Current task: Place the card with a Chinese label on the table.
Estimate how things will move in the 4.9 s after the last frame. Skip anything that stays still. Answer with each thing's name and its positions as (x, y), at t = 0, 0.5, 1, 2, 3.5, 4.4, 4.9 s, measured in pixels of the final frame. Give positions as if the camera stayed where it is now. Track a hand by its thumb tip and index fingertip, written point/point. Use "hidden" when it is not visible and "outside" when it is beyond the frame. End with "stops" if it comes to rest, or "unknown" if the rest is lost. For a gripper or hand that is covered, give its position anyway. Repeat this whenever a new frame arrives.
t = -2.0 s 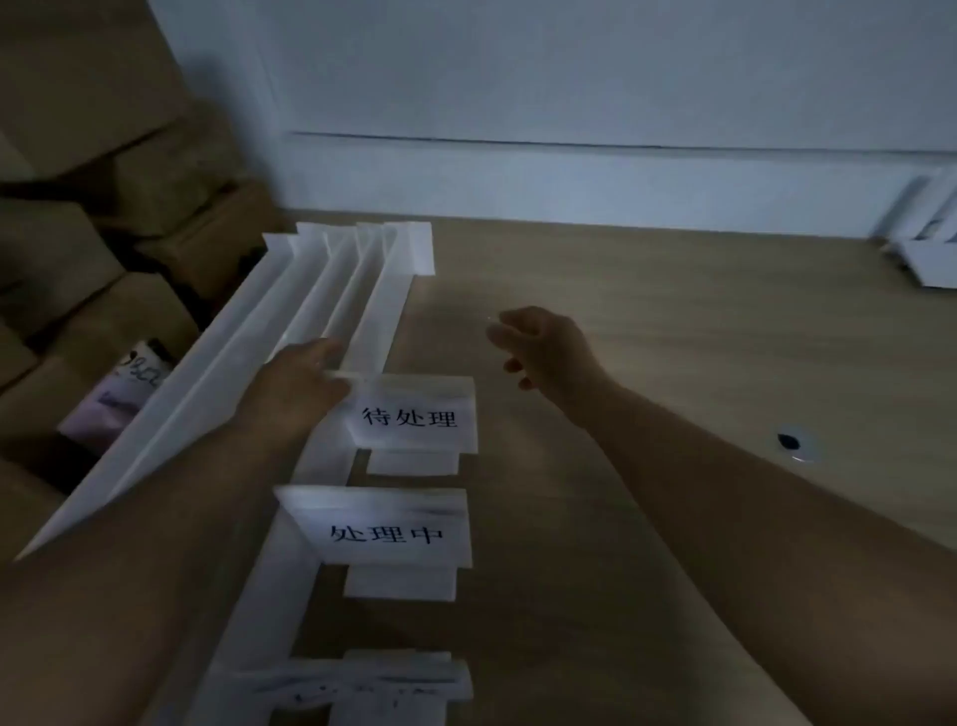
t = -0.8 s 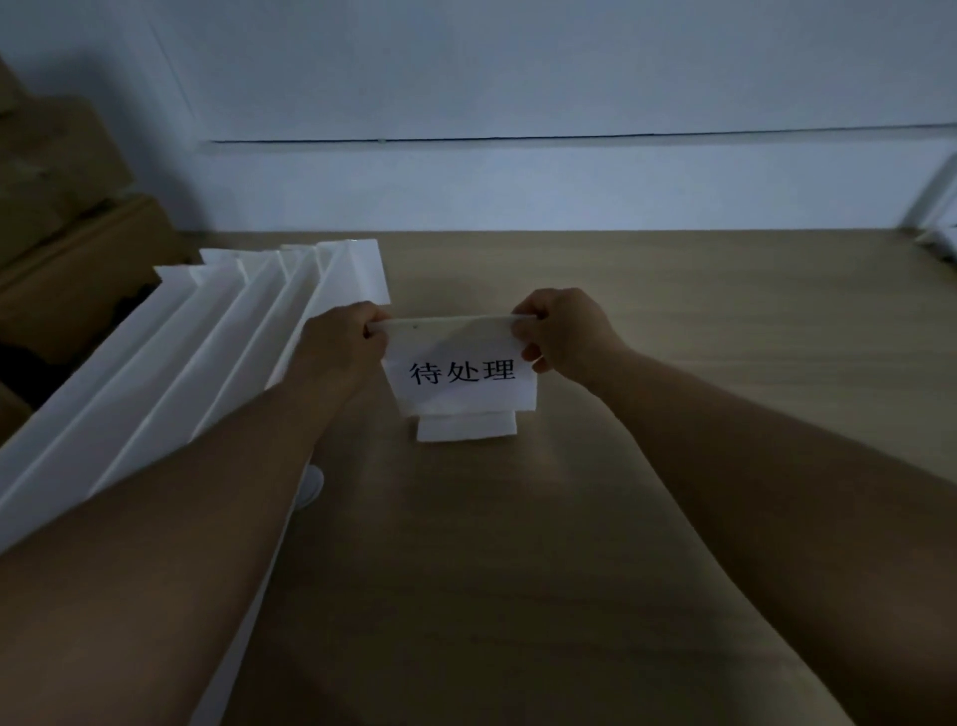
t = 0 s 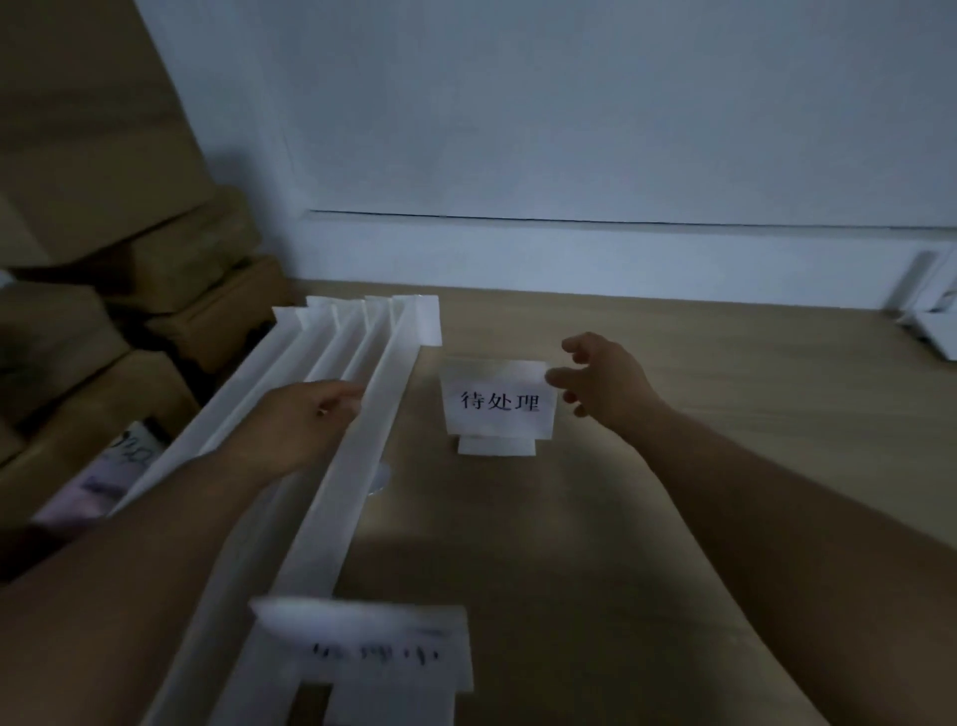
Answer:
white sign card labeled 处理中: (377, 653) (377, 653) (399, 664) (812, 457) (750, 423) stops
white sign card labeled 已完成: outside outside outside outside outside outside (679, 668)
left hand: (356, 396)/(363, 379) (302, 635)/(296, 534) (296, 604)/(316, 586) (756, 395)/(753, 400) (588, 502)/(554, 439) outside (655, 686)/(675, 694)
right hand: (547, 371)/(563, 343) (460, 529)/(478, 489) (484, 626)/(472, 631) (918, 419)/(899, 417) (861, 471)/(839, 419) outside (956, 694)/(910, 692)

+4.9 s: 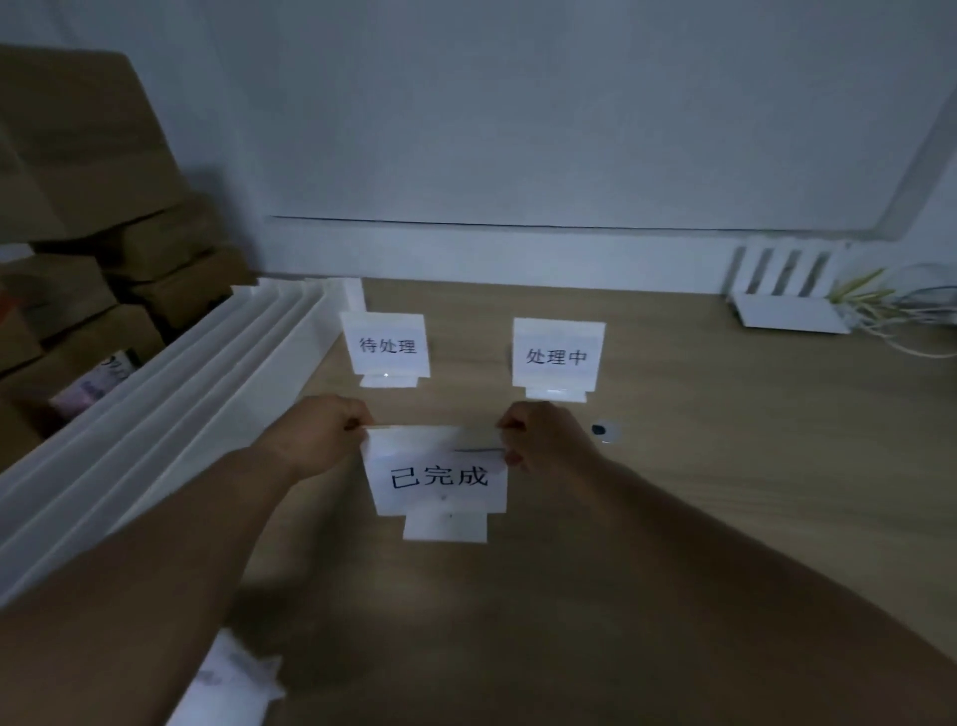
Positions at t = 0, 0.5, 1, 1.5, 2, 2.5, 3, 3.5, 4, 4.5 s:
white sign card labeled 已完成: (438, 477) (703, 425) (761, 375) (751, 373) (740, 372) stops
white sign card labeled 异常: (227, 686) (227, 686) (227, 686) (227, 686) (227, 686) (227, 686) (227, 686) (198, 658) (322, 631) (854, 635)
left hand: (362, 429)/(374, 435) (654, 378)/(665, 385) (725, 333)/(728, 340) (718, 332)/(720, 329) (736, 333)/(721, 306) (460, 444)/(450, 399) outside (39, 648)/(73, 585) (170, 608)/(198, 596) (778, 578)/(776, 574)
right hand: (509, 429)/(498, 437) (782, 383)/(773, 387) (824, 342)/(819, 343) (813, 344)/(805, 340) (831, 337)/(831, 319) (608, 414)/(607, 385) (203, 593)/(229, 540) (225, 638)/(237, 636) (398, 591)/(390, 623) outside

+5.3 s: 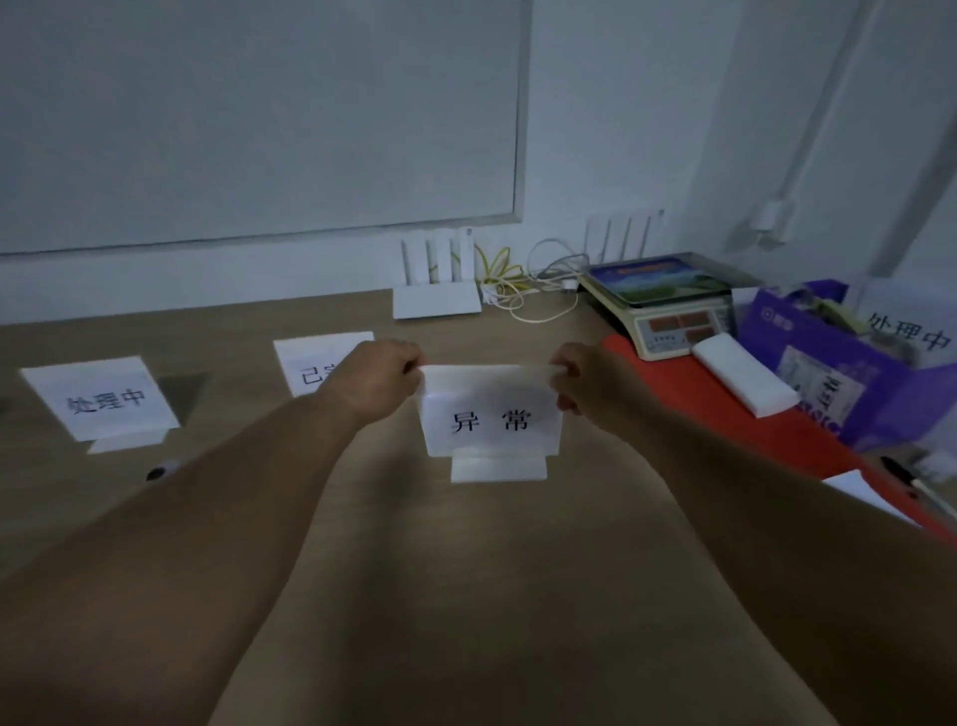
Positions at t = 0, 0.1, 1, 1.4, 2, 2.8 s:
white sign card labeled 异常: (492, 419) (516, 395) (531, 349) stops
left hand: (414, 366)/(424, 370) (443, 348)/(450, 353) (483, 320)/(488, 322) (492, 312)/(483, 295) (377, 441)/(351, 427) unknown
right hand: (561, 379)/(551, 381) (575, 358)/(567, 357) (567, 319)/(562, 319) (567, 315)/(570, 294) (488, 402)/(484, 382) unknown

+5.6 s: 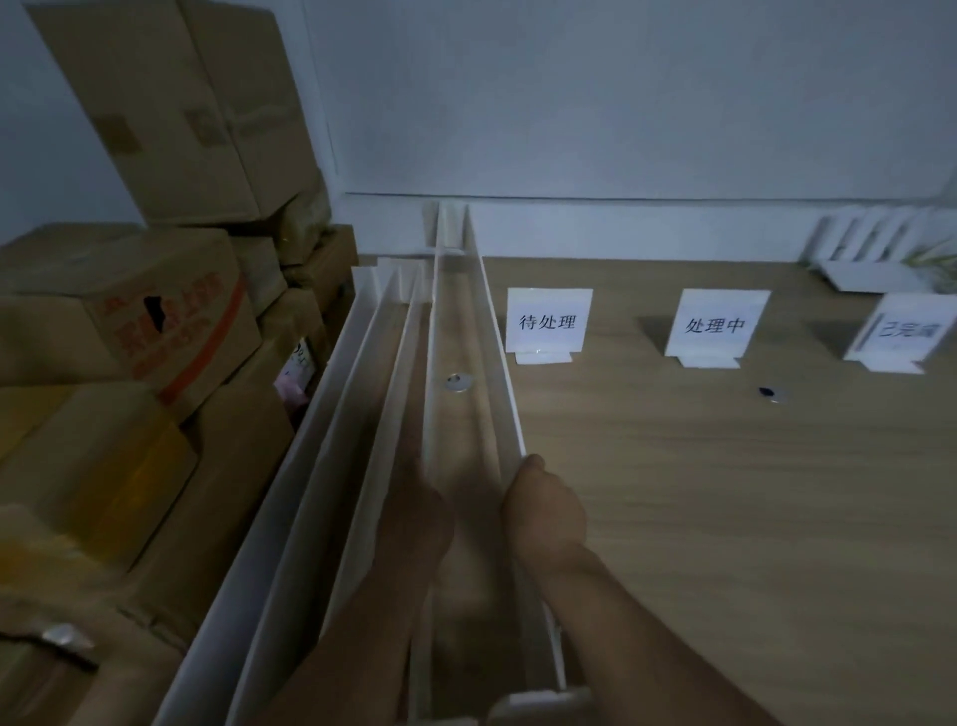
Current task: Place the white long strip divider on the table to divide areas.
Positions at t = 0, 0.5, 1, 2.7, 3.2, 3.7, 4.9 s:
long white strip divider: (510, 434) (664, 391) outside outside outside outside outside
right hand: (532, 478)/(529, 467) (771, 480)/(755, 457) outside outside outside outside outside

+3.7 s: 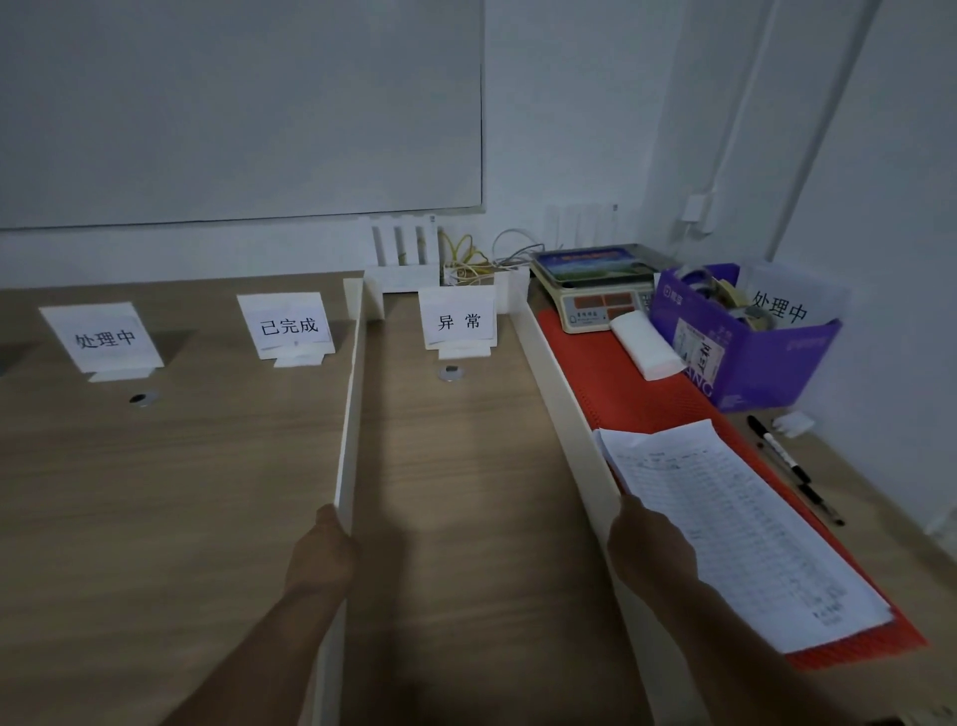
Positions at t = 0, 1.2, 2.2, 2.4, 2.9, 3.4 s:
long white strip divider: (583, 457) (619, 460) (591, 421) (574, 365) stops
long white strip divider: (347, 464) (312, 472) (310, 462) (305, 471) stops
left hand: (338, 540)/(326, 521) (283, 561)/(279, 530) (302, 485)/(244, 463) (259, 478)/(194, 451) outside outside
right hand: (625, 512)/(627, 509) (659, 522)/(663, 513) (568, 485)/(604, 456) (489, 449)/(525, 426) (75, 445)/(175, 434) outside

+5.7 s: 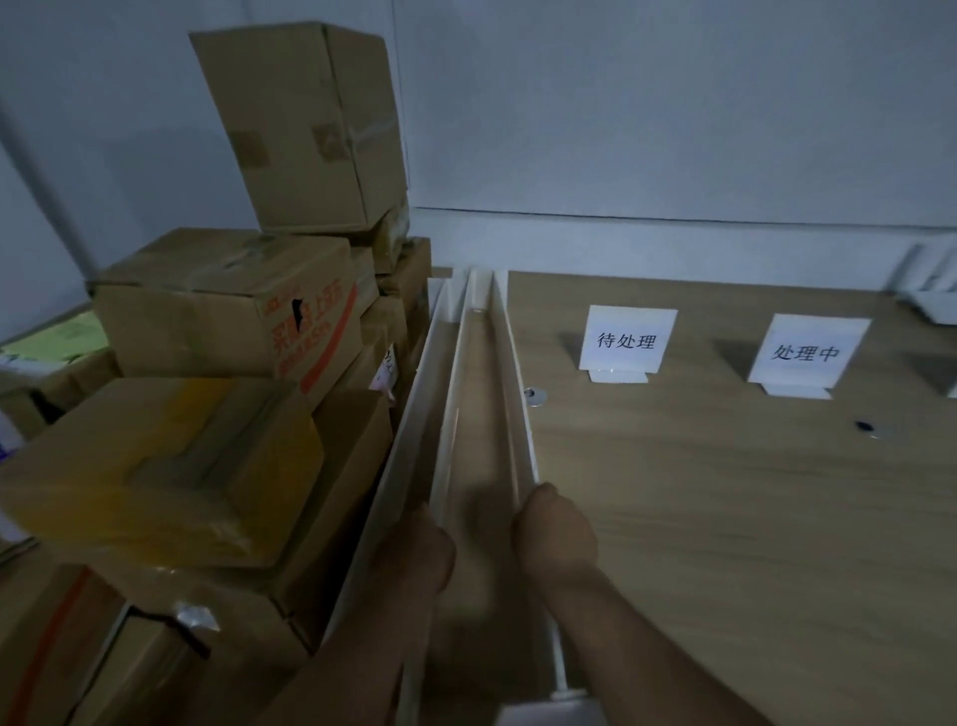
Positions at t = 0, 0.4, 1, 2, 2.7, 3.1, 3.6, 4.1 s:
long white strip divider: (522, 449) (624, 417) outside outside outside outside stops
long white strip divider: (446, 457) (578, 444) (828, 419) outside outside outside outside outside
right hand: (538, 497)/(539, 496) (653, 474)/(643, 465) outside outside outside outside outside outside

